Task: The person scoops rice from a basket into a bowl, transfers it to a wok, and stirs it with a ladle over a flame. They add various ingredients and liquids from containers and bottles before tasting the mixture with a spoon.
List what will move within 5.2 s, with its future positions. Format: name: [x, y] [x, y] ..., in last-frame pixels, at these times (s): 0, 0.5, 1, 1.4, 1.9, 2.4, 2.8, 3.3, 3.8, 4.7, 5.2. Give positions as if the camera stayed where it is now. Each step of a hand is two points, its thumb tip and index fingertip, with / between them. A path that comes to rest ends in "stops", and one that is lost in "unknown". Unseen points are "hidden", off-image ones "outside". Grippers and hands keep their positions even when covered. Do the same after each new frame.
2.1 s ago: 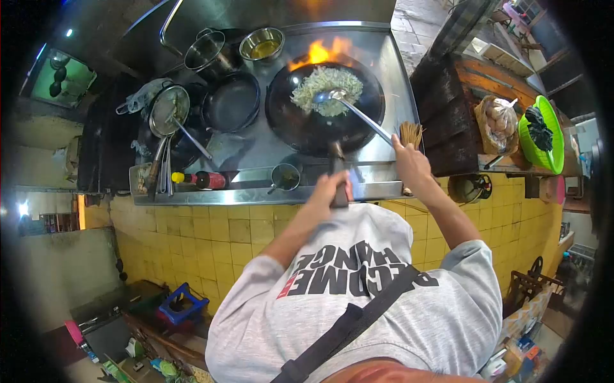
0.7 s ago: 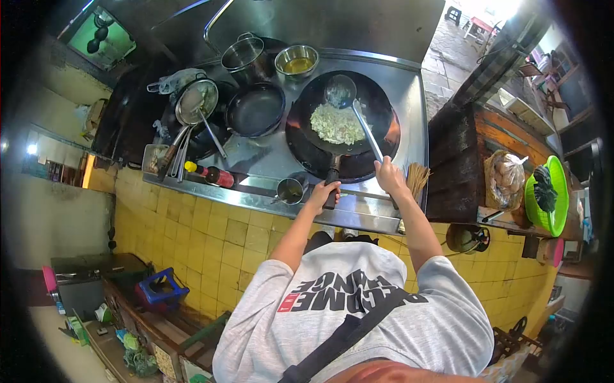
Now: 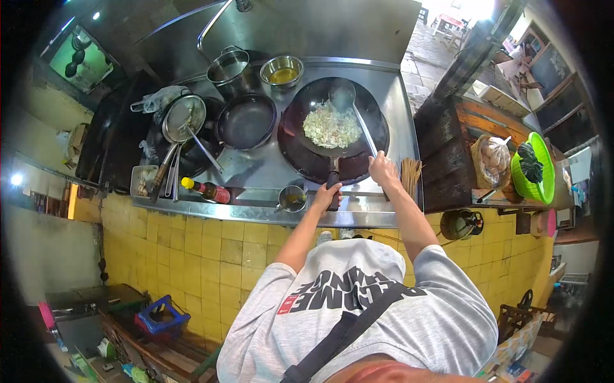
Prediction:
black wok: [334, 119] [334, 119] [336, 127] [340, 136] [352, 132] [348, 135] [355, 158] [355, 158] [355, 158] hidden hidden
long steel ladle: [362, 124] [359, 139] [368, 154] [367, 163] [384, 150] [373, 142] [355, 155] [379, 195] [435, 323] outside outside
left hand: [341, 184]/[338, 187] [341, 184]/[338, 187] [361, 178]/[360, 184] [366, 215]/[363, 222] [352, 205]/[348, 213] [332, 200]/[323, 188] [363, 263]/[373, 259] outside unknown
right hand: [372, 158]/[379, 159] [369, 167]/[376, 167] [398, 180]/[402, 173] [409, 199]/[399, 181] [409, 193]/[406, 173] [382, 181]/[385, 172] [363, 187]/[359, 185] [382, 227]/[378, 220] [411, 342]/[415, 332] outside outside

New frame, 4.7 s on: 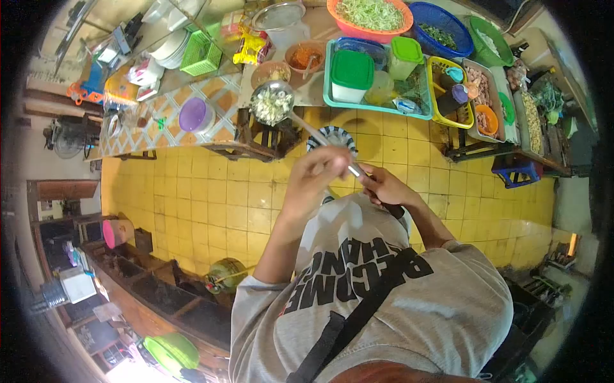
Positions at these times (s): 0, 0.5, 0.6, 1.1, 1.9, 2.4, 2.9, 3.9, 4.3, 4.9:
long steel ladle: [313, 133] [247, 133] [241, 137] [253, 150] [265, 140] [265, 142] [260, 154] [263, 156] [277, 150] [296, 149]
dark green square lid: [352, 69] [352, 69] [352, 69] [351, 72] [351, 63] [345, 32] [339, 25] [350, 35] stops
left hand: [341, 164]/[350, 154] [287, 149]/[290, 153] [275, 151]/[276, 154] [287, 167]/[286, 173] [299, 164]/[298, 168] [300, 168]/[299, 174] [299, 177]/[297, 179] [302, 184]/[301, 186] [313, 181]/[313, 186] [343, 184]/[343, 189]
right hand: [360, 178]/[353, 173] [289, 156]/[290, 132] [309, 129]/[308, 116] [363, 88]/[362, 81] [363, 74]/[363, 72] [364, 25]/[358, 19] [350, 12]/[343, 8] [359, 44]/[358, 44] [358, 53]/[356, 53] [354, 81]/[354, 80]

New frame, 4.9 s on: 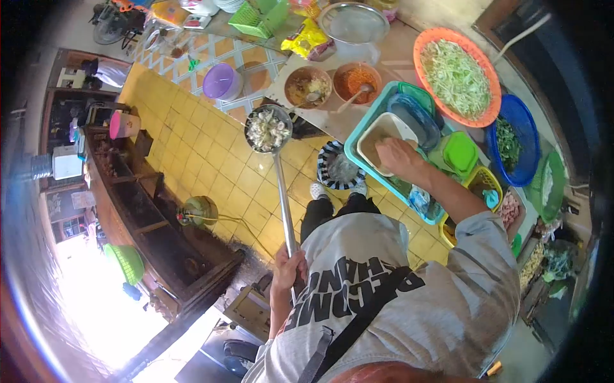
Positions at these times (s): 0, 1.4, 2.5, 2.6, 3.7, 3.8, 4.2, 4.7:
long steel ladle: [283, 194] [289, 170] [311, 179] [307, 181] [312, 178] [310, 180] [302, 180] [304, 181]
small metal spoon: hidden [393, 152] [398, 107] [396, 135] hidden hidden [384, 151] [385, 153]
left hand: [300, 252]/[298, 254] [291, 228]/[289, 227] [294, 244]/[297, 237] [295, 245]/[297, 240] [296, 242]/[297, 239] [295, 243]/[295, 240] [292, 245]/[292, 242] [291, 246]/[290, 244]
right hand: [382, 155]/[385, 152] [414, 153]/[410, 152] [418, 126]/[418, 125] [419, 137]/[419, 136] [387, 147]/[390, 147] [385, 149]/[386, 148] [404, 153]/[402, 153] [384, 147]/[387, 146]

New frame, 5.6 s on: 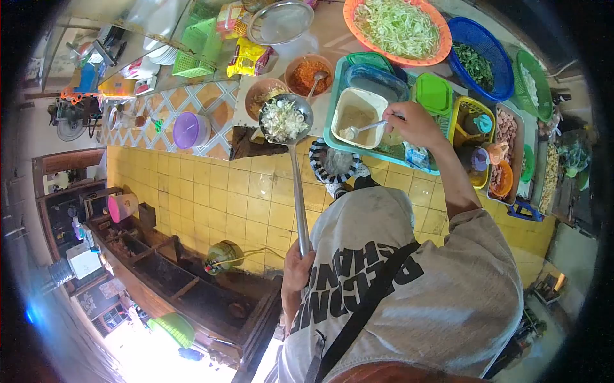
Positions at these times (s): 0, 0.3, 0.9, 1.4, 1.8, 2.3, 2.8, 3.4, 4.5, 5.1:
long steel ladle: [297, 189] [298, 188] [298, 188] [297, 188] [298, 186] [300, 188] [284, 190] [259, 211] [298, 186] [302, 184]
metal spoon with chili stains: [315, 84] [315, 84] [315, 84] [315, 84] [315, 84] [315, 84] [315, 84] hidden [326, 74] [320, 74]
left hand: [313, 254]/[311, 253] [314, 253]/[313, 251] [312, 252]/[310, 252] [314, 252]/[312, 250] [312, 252]/[313, 245] [312, 258]/[315, 244] [306, 254]/[307, 248] [293, 263]/[290, 264] [311, 239]/[312, 232] [313, 237]/[310, 231]
right hand: [389, 119]/[387, 121] [391, 117]/[389, 119] [359, 125]/[361, 125] [391, 116]/[390, 118] [394, 119]/[391, 121] [392, 109]/[389, 110] [364, 101]/[361, 99] [305, 77]/[307, 74] [335, 63]/[332, 67] [334, 62]/[330, 65]

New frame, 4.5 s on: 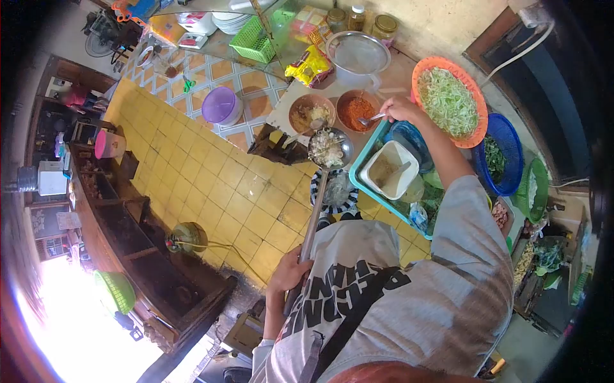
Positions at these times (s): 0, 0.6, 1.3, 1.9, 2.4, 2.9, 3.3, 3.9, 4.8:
long steel ladle: [316, 209] [321, 208] [317, 205] [318, 200] [331, 180] [418, 186] [427, 218] [418, 208] [415, 207]
left hand: [311, 261]/[312, 254] [314, 259]/[310, 253] [314, 259]/[309, 255] [315, 253]/[312, 250] [313, 246]/[308, 243] [367, 244]/[368, 233] [374, 260]/[372, 251] [368, 254]/[364, 247] [366, 255]/[364, 247]
right hand: [387, 112]/[382, 114] [388, 112]/[383, 112] [386, 117]/[382, 116] [392, 115]/[390, 114] [413, 139]/[418, 125] [467, 251]/[477, 243] [472, 245]/[474, 244] [470, 246]/[475, 248] [483, 249]/[492, 250]

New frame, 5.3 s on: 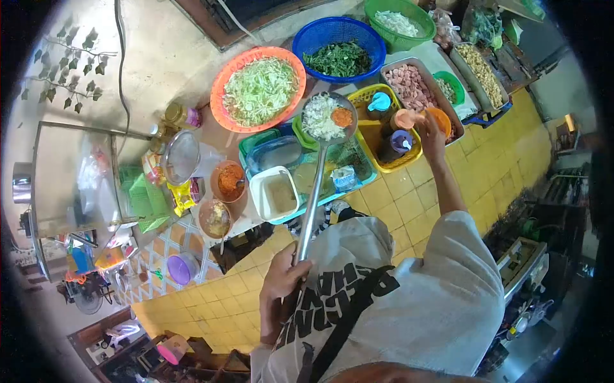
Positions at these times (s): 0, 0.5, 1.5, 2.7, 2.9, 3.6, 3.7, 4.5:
long steel ladle: [314, 191] [322, 185] [325, 186] [327, 180] [326, 180] [327, 193] [328, 193] [347, 181]
sauce bottle with peach cap: [400, 121] [401, 123] [395, 96] [395, 112] [386, 123] stops
sauce bottle with purple cap: [396, 146] [396, 146] [396, 146] [396, 146] [396, 146] [413, 107] [411, 105] [396, 144]
left hand: [312, 263]/[305, 259] [322, 253]/[317, 245] [324, 248]/[318, 246] [322, 245]/[324, 232] [318, 247]/[321, 233] [317, 255]/[317, 249] [319, 255]/[316, 250] [328, 249]/[327, 245]
right hand: [421, 123]/[425, 113] [410, 137]/[413, 122] [385, 106]/[366, 88] [392, 122]/[402, 102] [405, 134]/[412, 124] [384, 107]/[373, 92] [385, 107]/[373, 92] [389, 152]/[402, 131]

